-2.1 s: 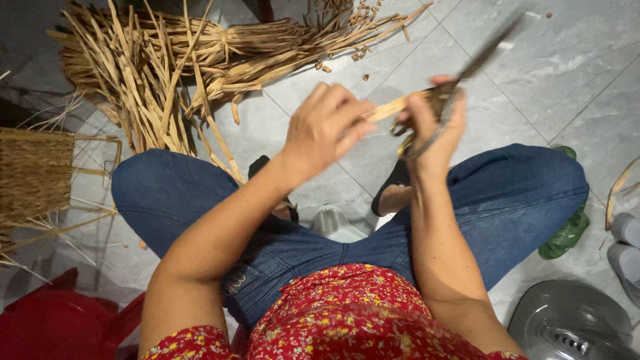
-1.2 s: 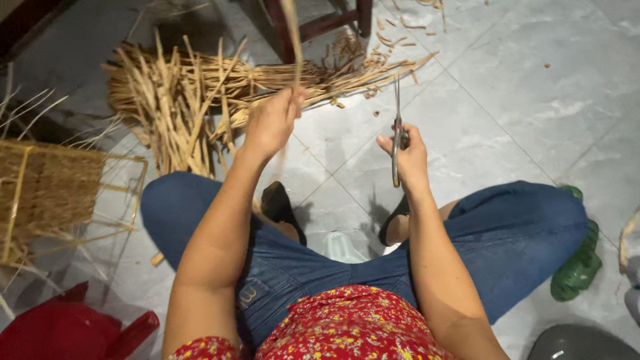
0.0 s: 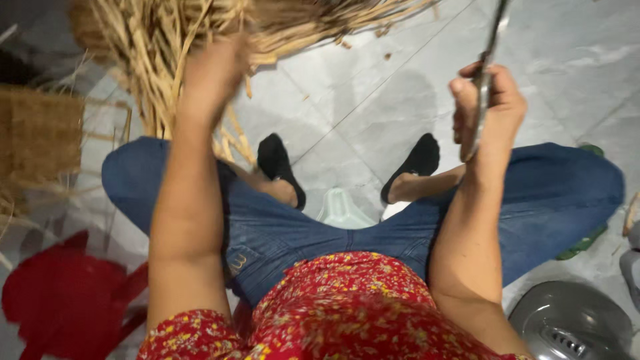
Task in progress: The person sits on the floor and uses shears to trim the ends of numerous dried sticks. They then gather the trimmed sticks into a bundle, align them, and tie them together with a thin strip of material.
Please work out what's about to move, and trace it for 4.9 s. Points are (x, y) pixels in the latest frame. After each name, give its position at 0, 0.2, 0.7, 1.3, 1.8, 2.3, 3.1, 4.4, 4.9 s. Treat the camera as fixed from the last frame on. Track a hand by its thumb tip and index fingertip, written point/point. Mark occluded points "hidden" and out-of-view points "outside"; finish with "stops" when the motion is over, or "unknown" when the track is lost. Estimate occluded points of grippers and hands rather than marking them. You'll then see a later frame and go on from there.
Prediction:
large metal shears: (486, 70) (468, 66) (432, 67) (425, 79) (424, 72) (427, 78) (365, 124) (400, 86) (355, 116)
dried stick with bent end: hidden hidden hidden (287, 44) (347, 20) (314, 37) (253, 31) (332, 59) (303, 57)
left hand: (243, 66)/(251, 47) (142, 28)/(141, 37) (185, 63)/(175, 61) (258, 60)/(253, 50) (355, 51)/(348, 46) (323, 40)/(329, 36) outside (338, 48)/(343, 56) outside
right hand: (453, 82)/(463, 79) (437, 77)/(448, 76) (405, 82)/(418, 76) (400, 96)/(412, 88) (387, 84)/(409, 74) (388, 102)/(406, 71) (364, 138)/(361, 123) (359, 121)/(379, 94) (338, 127)/(349, 111)

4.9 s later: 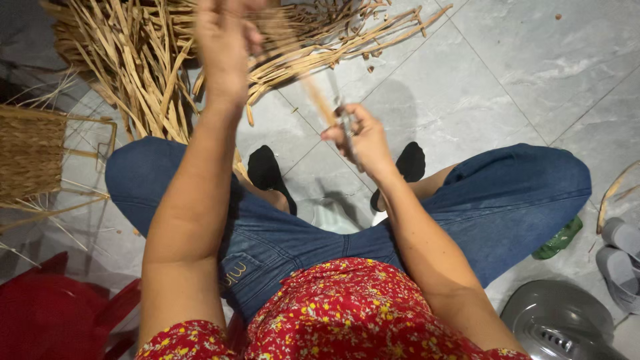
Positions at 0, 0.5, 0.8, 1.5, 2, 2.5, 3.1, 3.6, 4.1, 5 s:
large metal shears: (344, 120) (420, 86) (440, 78) (406, 78) (398, 86) (404, 86) (386, 113) (365, 112) (410, 95) (315, 135)
dried stick with bent end: (295, 65) (406, 81) (415, 88) (110, 100) hidden hidden hidden hidden hidden hidden
thin dried stick: hidden hidden hidden hidden hidden (320, 63) (355, 81) (369, 93) (357, 89) (283, 79)
left hand: (243, 1)/(254, 10) (358, 133)/(363, 130) (368, 148)/(377, 155) (129, 124)/(143, 133) (242, 112)/(241, 111) (278, 118)/(279, 110) (331, 64)/(338, 47) (335, 98)/(335, 83) (319, 89)/(318, 74) (284, 36)/(286, 14)
right hand: (329, 131)/(338, 115) (391, 88)/(399, 79) (408, 84)/(418, 78) (386, 79)/(389, 77) (376, 93)/(378, 88) (383, 92)/(385, 88) (359, 133)/(381, 87) (347, 151)/(364, 113) (382, 114)/(391, 103) (310, 147)/(314, 128)

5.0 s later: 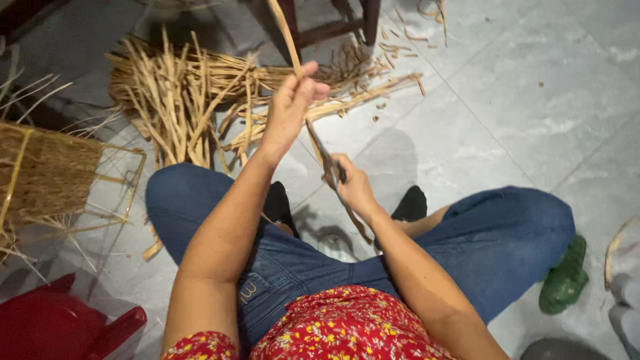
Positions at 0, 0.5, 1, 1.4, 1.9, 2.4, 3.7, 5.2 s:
large metal shears: (329, 165) (369, 143) (417, 127) (427, 123) (529, 146) (475, 127) (456, 131) (406, 140)
thin dried stick: (306, 115) (286, 95) (332, 122) (334, 126) (395, 129) (141, 138) hidden hidden
dried stick: hidden hidden hidden hidden hidden hidden (341, 107) (301, 102)
left hand: (311, 81)/(313, 64) (298, 81)/(310, 75) (335, 126)/(346, 122) (337, 133)/(346, 129) (298, 140)/(305, 133) (137, 136)/(132, 136) (333, 130)/(329, 128) (318, 97)/(330, 94)
right hand: (324, 176)/(329, 159) (351, 156)/(364, 136) (393, 142)/(407, 127) (396, 138)/(411, 125) (505, 129)/(514, 126) (453, 119)/(467, 111) (425, 136)/(438, 128) (380, 156)/(402, 141)

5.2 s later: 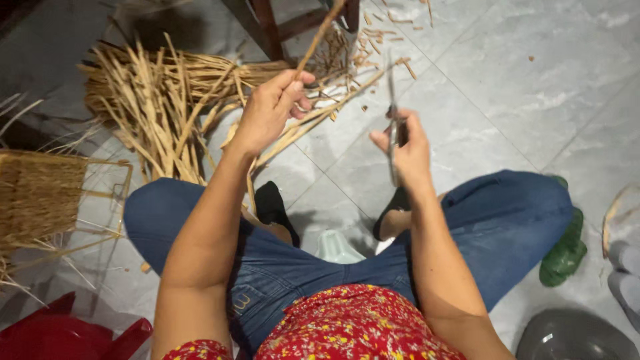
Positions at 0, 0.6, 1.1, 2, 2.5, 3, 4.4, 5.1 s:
large metal shears: (393, 118) (400, 121) (440, 112) (426, 101) (423, 104) (418, 103) (369, 134) (358, 133)
dried stick: (285, 90) (319, 107) (367, 140) hidden hidden hidden hidden hidden
wide flat dried stick: hidden hidden hidden hidden hidden (275, 115) (250, 52) (257, 68)
left hand: (301, 83)/(313, 79) (321, 112)/(328, 110) (357, 151)/(361, 146) (199, 134)/(193, 122) (251, 143)/(242, 135) (242, 138)/(243, 130) (259, 51)/(252, 39) (283, 81)/(281, 67)
right hand: (369, 137)/(389, 120) (378, 136)/(391, 124) (403, 118)/(425, 106) (402, 103)/(413, 95) (402, 104)/(410, 96) (398, 104)/(405, 97) (354, 142)/(356, 131) (346, 142)/(347, 143)

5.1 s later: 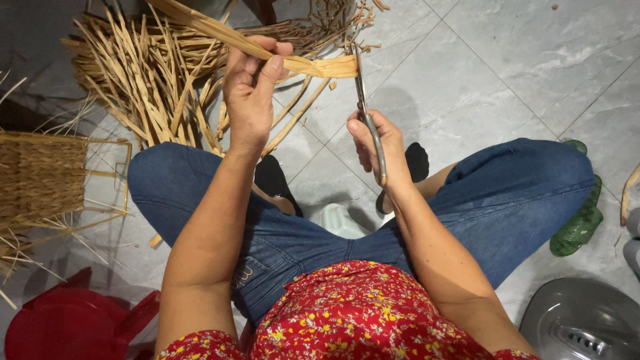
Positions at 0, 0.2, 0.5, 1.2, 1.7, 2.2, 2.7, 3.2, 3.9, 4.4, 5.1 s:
large metal shears: (363, 112) (363, 112) (393, 103) (330, 156) (419, 83) (440, 77) (436, 75) (443, 80) (427, 87) (429, 88) (375, 112)
wide flat dried stick: (245, 45) (248, 44) (265, 52) (254, 48) (307, 63) (314, 85) (275, 71) (60, 74) hidden hidden hidden
long dried stick: (297, 116) (297, 116) (297, 116) (297, 116) (297, 116) (297, 116) (297, 116) (297, 116) (304, 84) (348, 98) (152, 56)
left hand: (275, 58)/(272, 42) (278, 55)/(275, 41) (299, 78)/(296, 67) (259, 36)/(273, 34) (287, 87)/(293, 80) (290, 105)/(291, 96) (257, 97)/(266, 85) (67, 84)/(57, 77) (277, 137)/(274, 126) (301, 137)/(301, 135) (238, 50)/(238, 42)
right hand: (350, 123)/(351, 123) (349, 124)/(350, 129) (367, 110)/(375, 100) (334, 171)/(339, 157) (393, 99)/(412, 80) (413, 89)/(423, 82) (413, 84)/(415, 90) (430, 76)/(423, 79) (412, 86)/(409, 87) (413, 87)/(410, 87) (358, 125)/(361, 110)

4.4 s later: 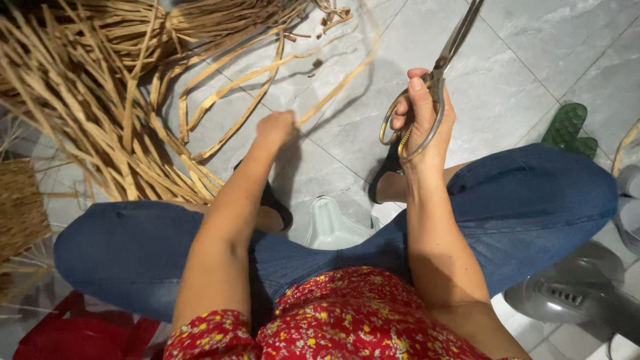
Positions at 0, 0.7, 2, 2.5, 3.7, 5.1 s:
large metal shears: (436, 76) (373, 118) (345, 118) (355, 108) (428, 106) (394, 93)
long dried stick: (338, 88) (38, 169) (87, 179) (173, 101) (298, 243) hidden
left hand: (290, 126)/(290, 123) (191, 69)/(190, 55) (237, 94)/(234, 81) (267, 97)/(267, 86) (282, 165)/(298, 151) (212, 130)/(210, 120)
right hand: (416, 78)/(412, 74) (353, 137)/(355, 114) (328, 136)/(332, 134) (333, 131)/(342, 112) (395, 142)/(413, 97) (365, 109)/(380, 97)

